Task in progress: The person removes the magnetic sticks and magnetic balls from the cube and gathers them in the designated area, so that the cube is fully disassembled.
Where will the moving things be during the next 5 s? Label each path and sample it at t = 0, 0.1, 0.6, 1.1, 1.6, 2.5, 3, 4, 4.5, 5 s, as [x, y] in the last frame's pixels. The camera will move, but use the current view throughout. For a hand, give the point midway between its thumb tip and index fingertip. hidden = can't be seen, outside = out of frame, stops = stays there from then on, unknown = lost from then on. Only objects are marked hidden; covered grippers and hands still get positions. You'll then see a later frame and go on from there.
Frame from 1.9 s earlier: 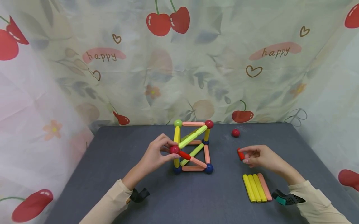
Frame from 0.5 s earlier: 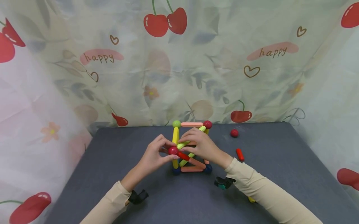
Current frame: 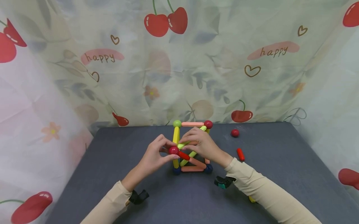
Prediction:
long light green magnetic stick: [186, 142] [186, 142] [188, 137] [191, 132] [209, 138] [264, 167] [269, 180] [271, 186] stops
right hand: [181, 146] [181, 145] [183, 139] [186, 130] [202, 130] [254, 154] [259, 165] [259, 172] stops

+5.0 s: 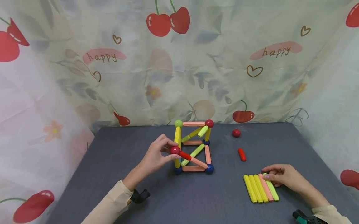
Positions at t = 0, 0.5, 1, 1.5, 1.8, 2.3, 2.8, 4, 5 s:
short light green magnetic stick: [203, 131] [203, 131] [203, 131] [203, 131] [205, 132] [208, 134] [212, 136] [232, 139] [247, 152]
right hand: [259, 170] [232, 144] [210, 129] [207, 127] [207, 128] [208, 130] [210, 131] [228, 134] [243, 146]

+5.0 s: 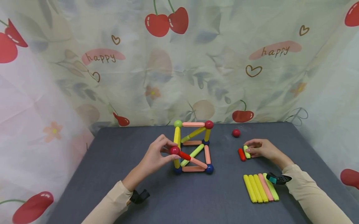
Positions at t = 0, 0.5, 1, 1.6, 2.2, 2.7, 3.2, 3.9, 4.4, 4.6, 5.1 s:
left hand: [179, 150] [179, 150] [179, 151] [179, 151] [179, 150] [179, 151] [176, 140] [181, 123] [178, 124] stops
right hand: [242, 146] [241, 148] [241, 147] [241, 145] [222, 135] [200, 142] [183, 148] [174, 152] [175, 152] stops

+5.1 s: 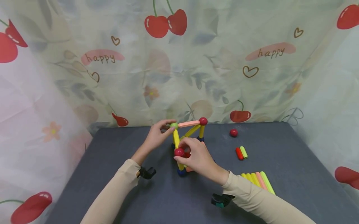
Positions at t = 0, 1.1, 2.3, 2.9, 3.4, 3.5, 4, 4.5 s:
short red magnetic stick: hidden [188, 154] [199, 143] [262, 163] [254, 154] [252, 153] [248, 152] [249, 153]
left hand: [176, 124] [180, 137] [179, 149] [178, 145] stops
right hand: [176, 152] [182, 154] [195, 136] [255, 155] [249, 148] [246, 147] [243, 146] [231, 138]

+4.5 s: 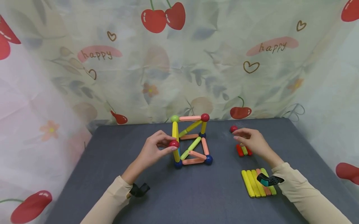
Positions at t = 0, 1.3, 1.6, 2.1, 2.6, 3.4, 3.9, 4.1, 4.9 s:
long pink magnetic stick: [198, 155] [197, 154] [199, 152] [200, 151] [206, 146] [262, 160] [273, 175] [273, 179] [273, 182]
right hand: [231, 136] [195, 151] [197, 149] [198, 147] [204, 141] [257, 152] [267, 165] [267, 168] [266, 171]

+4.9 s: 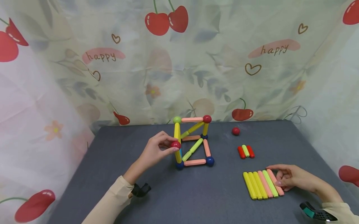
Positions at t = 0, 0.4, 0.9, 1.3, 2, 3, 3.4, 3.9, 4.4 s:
left hand: [179, 144] [178, 143] [173, 118] [180, 118] [173, 122] [174, 141] stops
right hand: [268, 173] [269, 166] [210, 138] [176, 143] [181, 145] [200, 135] stops

